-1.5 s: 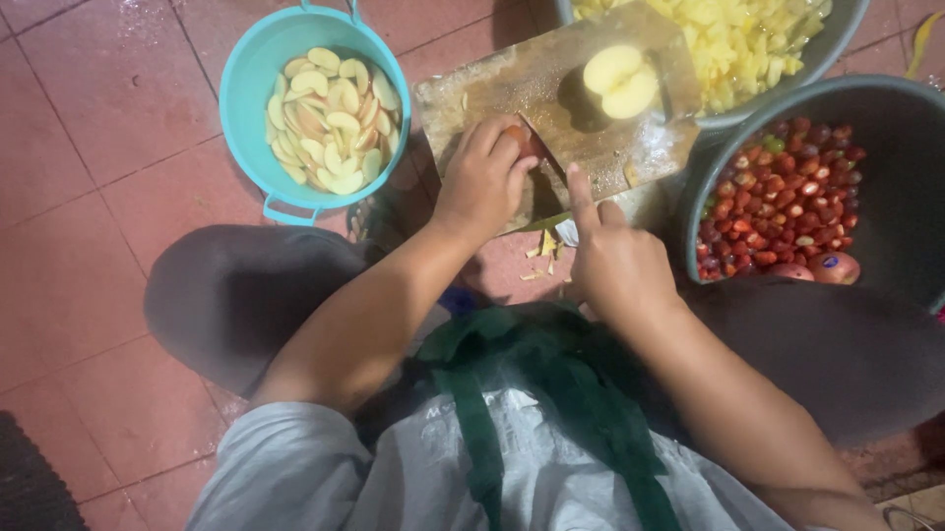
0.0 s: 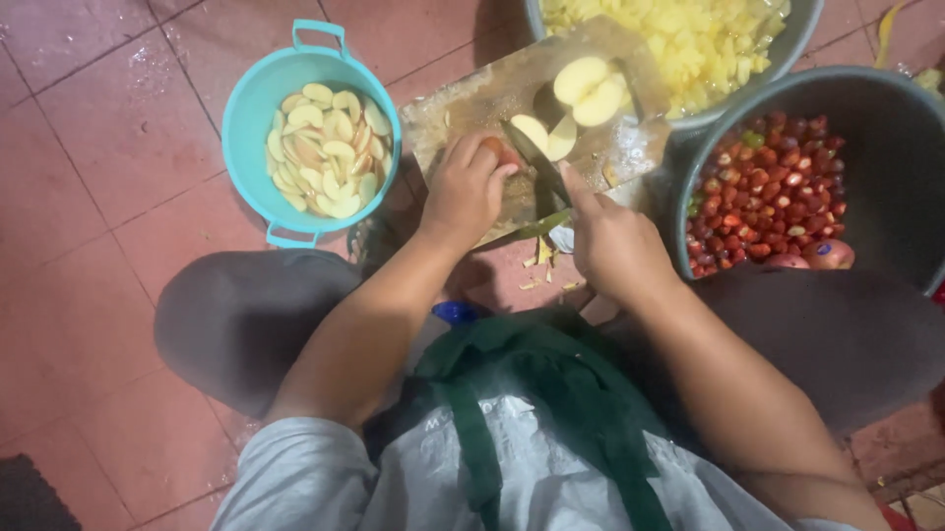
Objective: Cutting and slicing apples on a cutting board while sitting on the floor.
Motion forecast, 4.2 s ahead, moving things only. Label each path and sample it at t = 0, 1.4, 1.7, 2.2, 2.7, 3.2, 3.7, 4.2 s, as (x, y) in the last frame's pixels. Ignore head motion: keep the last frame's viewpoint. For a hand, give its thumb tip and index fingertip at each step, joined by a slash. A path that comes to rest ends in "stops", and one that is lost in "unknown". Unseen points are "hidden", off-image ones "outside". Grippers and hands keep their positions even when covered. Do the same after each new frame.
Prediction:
kitchen knife with red handle: (545, 170) (545, 168) (543, 171) (543, 172) (563, 186) (646, 131) (628, 122) (610, 121)
red apple piece in slices: (498, 152) (504, 150) (503, 152) (504, 152) (517, 140) (548, 140) (527, 133) (376, 106)
left hand: (510, 169)/(500, 150) (521, 170)/(507, 154) (518, 172)/(504, 153) (518, 172)/(506, 153) (520, 169)/(504, 150) (562, 164)/(543, 117) (528, 152)/(529, 115) (404, 116)/(374, 83)
right hand: (581, 219)/(568, 165) (589, 227)/(572, 168) (589, 232)/(570, 171) (586, 231)/(567, 167) (592, 224)/(578, 180) (665, 187)/(664, 119) (650, 180)/(647, 110) (636, 173)/(624, 111)

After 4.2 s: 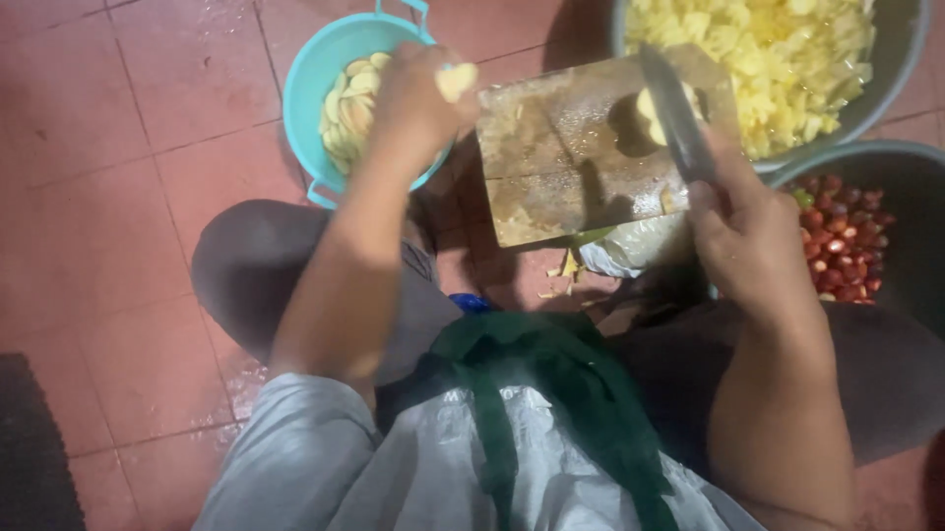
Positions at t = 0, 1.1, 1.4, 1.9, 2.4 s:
kitchen knife with red handle: (684, 136) (662, 111) (673, 102) (656, 137) (623, 159)
apple half: (659, 115) (609, 133) (606, 120) (591, 138) (588, 140)
left hand: (476, 98)/(454, 60) (611, 132)/(597, 104) (604, 115)/(602, 99) (596, 157)/(587, 119) (584, 161)/(582, 134)
right hand: (698, 190)/(700, 128) (631, 143)/(645, 121) (644, 141)/(647, 126) (658, 181)/(670, 182) (643, 209)/(655, 212)

